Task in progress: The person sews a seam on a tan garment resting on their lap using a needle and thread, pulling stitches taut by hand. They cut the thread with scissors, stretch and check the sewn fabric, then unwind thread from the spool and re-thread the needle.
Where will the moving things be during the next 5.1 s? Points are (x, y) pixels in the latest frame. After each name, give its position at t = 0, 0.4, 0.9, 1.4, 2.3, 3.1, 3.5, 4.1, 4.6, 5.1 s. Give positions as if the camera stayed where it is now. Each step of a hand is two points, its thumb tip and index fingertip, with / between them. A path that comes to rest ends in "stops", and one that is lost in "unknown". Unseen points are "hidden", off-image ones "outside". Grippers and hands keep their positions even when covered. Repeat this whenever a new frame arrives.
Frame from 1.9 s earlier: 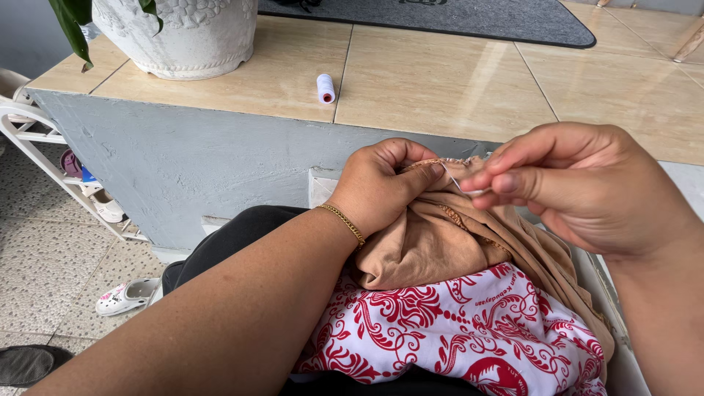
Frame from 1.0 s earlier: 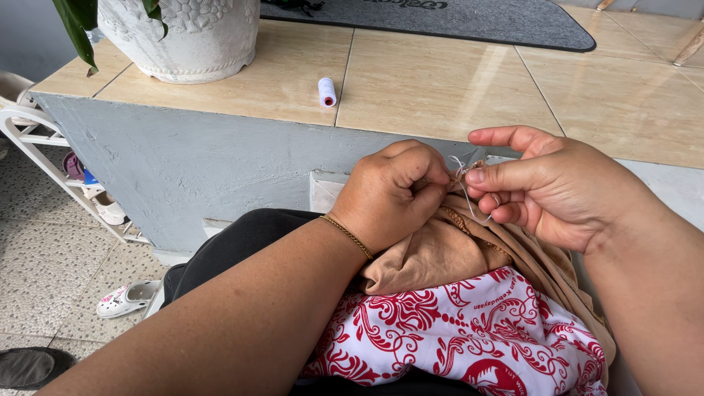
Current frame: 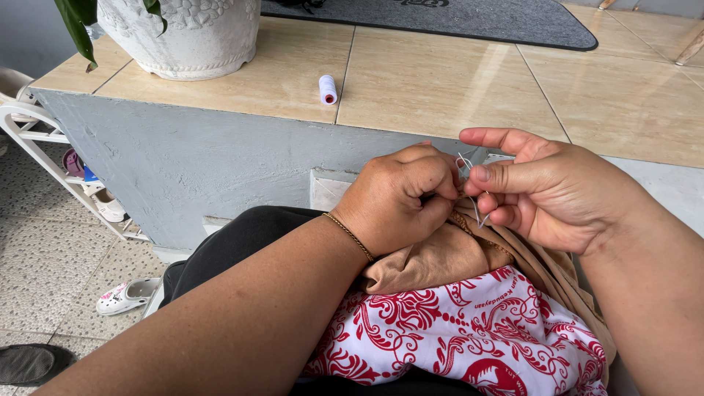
sewing needle with white thread: (473, 173) (468, 176) (482, 157) (514, 126) outside (608, 6) (476, 148) (459, 175) stops
left hand: (450, 196)/(442, 197) (448, 187)/(438, 191) (457, 193)/(451, 197) (447, 190)/(444, 177) (458, 191)/(448, 193) (440, 187)/(440, 185) (440, 178)/(436, 172) (445, 186)/(441, 179) stops
right hand: (485, 171)/(465, 140) (486, 176)/(471, 149) (494, 155)/(471, 147) (525, 119)/(517, 121) outside/(612, 27) (634, 6)/(628, 36) (492, 142)/(478, 138) (480, 167)/(459, 166) (488, 165)/(464, 165) (486, 165)/(463, 163)

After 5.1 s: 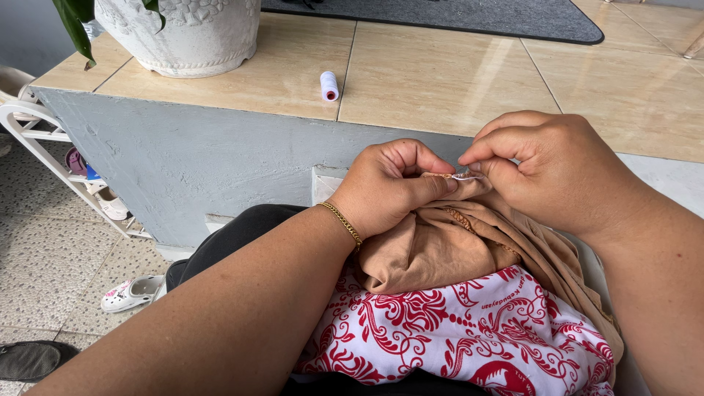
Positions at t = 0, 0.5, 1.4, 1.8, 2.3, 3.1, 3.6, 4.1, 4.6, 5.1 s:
sewing needle with white thread: (464, 172) (463, 172) (454, 175) (451, 179) (470, 165) (500, 129) (638, 14) (681, 17) (491, 127) (456, 157)
left hand: (450, 186)/(448, 179) (449, 185)/(448, 178) (447, 181)/(447, 174) (446, 173)/(441, 170) (438, 161)/(432, 160) (443, 169)/(435, 171) (446, 175)/(439, 174) (450, 178)/(437, 180) (443, 169)/(438, 168) (449, 170)/(441, 169)
right hand: (491, 163)/(467, 161) (490, 164)/(466, 162) (468, 187)/(445, 164) (462, 193)/(458, 188) (478, 173)/(471, 135) (506, 129)/(492, 131) (629, 17)/(618, 39) outside/(684, 39) (512, 118)/(496, 112) (484, 156)/(461, 150)

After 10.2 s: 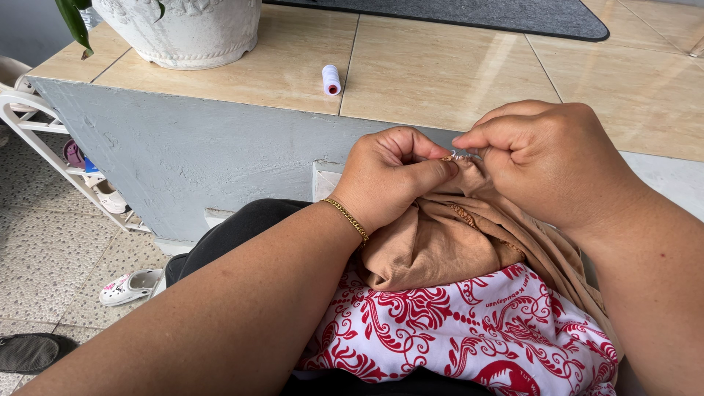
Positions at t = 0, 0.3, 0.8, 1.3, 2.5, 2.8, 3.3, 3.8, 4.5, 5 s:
sewing needle with white thread: (456, 152) (455, 152) (453, 152) (453, 157) (473, 141) (462, 154) (485, 125) (514, 94) (622, 29) (680, 9)
left hand: (452, 166)/(446, 164) (451, 167)/(445, 165) (452, 166)/(448, 164) (448, 162)/(445, 160) (438, 152)/(430, 150) (437, 149)/(431, 148) (441, 156)/(438, 154) (443, 158)/(440, 160) (442, 160)/(437, 161) (439, 171)/(435, 171)
right hand: (492, 147)/(462, 141) (489, 149)/(461, 143) (467, 150)/(451, 141) (455, 171)/(439, 144) (478, 144)/(472, 121) (465, 157)/(463, 127) (486, 122)/(466, 117) (519, 88)/(509, 92) (622, 22)/(608, 34) (670, 18)/(658, 47)

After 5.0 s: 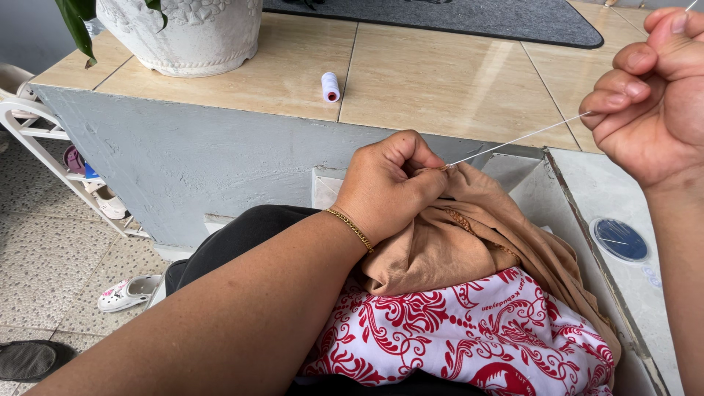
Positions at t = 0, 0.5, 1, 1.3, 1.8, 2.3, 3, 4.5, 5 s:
tan garment: (469, 233) (471, 239) (483, 239) (480, 237) (481, 241) (474, 238) (479, 237) (475, 245) (474, 238)
sewing needle with white thread: (682, 15) (672, 12) (494, 174) (476, 162) (469, 161) (435, 129) (435, 117) (650, 79) (627, 91)
black and pink scissors: hidden hidden hidden hidden outside outside (697, 297) hidden hidden
left hand: (443, 175)/(439, 175) (449, 200)/(455, 183) (480, 172)/(487, 183) (470, 154)/(478, 164) (464, 153)/(473, 168) (433, 102)/(445, 111) (427, 97)/(441, 104) (464, 195)/(457, 171) (467, 176)/(463, 173)
right hand: (673, 24)/(661, 52) (662, 15)/(660, 35) (535, 131)/(522, 135) (565, 180)/(553, 179) (696, 296)/(696, 297) (692, 316)/outside (703, 320)/outside (643, 76)/(629, 85) (615, 94)/(596, 95)

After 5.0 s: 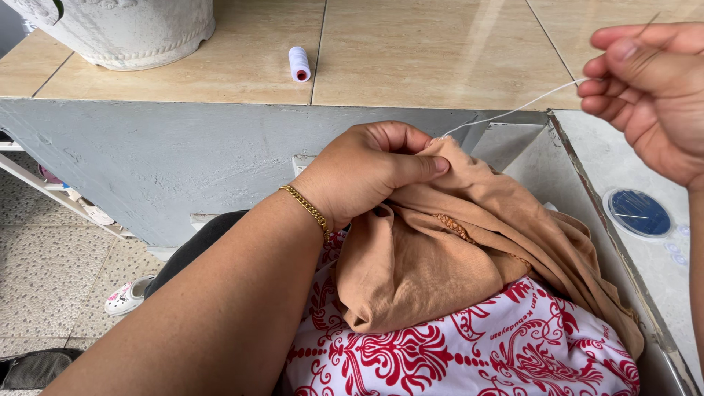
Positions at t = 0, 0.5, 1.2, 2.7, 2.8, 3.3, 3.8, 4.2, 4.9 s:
sewing needle with white thread: (636, 36) (491, 130) (469, 142) stops
left hand: (445, 166)/(442, 160) (456, 155)/(453, 151) (461, 159)/(455, 153) (460, 158)/(455, 152) (461, 158)/(455, 152) (459, 155)/(459, 150) stops
right hand: (620, 42)/(597, 46) (497, 128)/(490, 112) (491, 120)/(474, 124) (488, 131)/(472, 129) (488, 129)/(470, 129) (483, 130)/(470, 131) stops

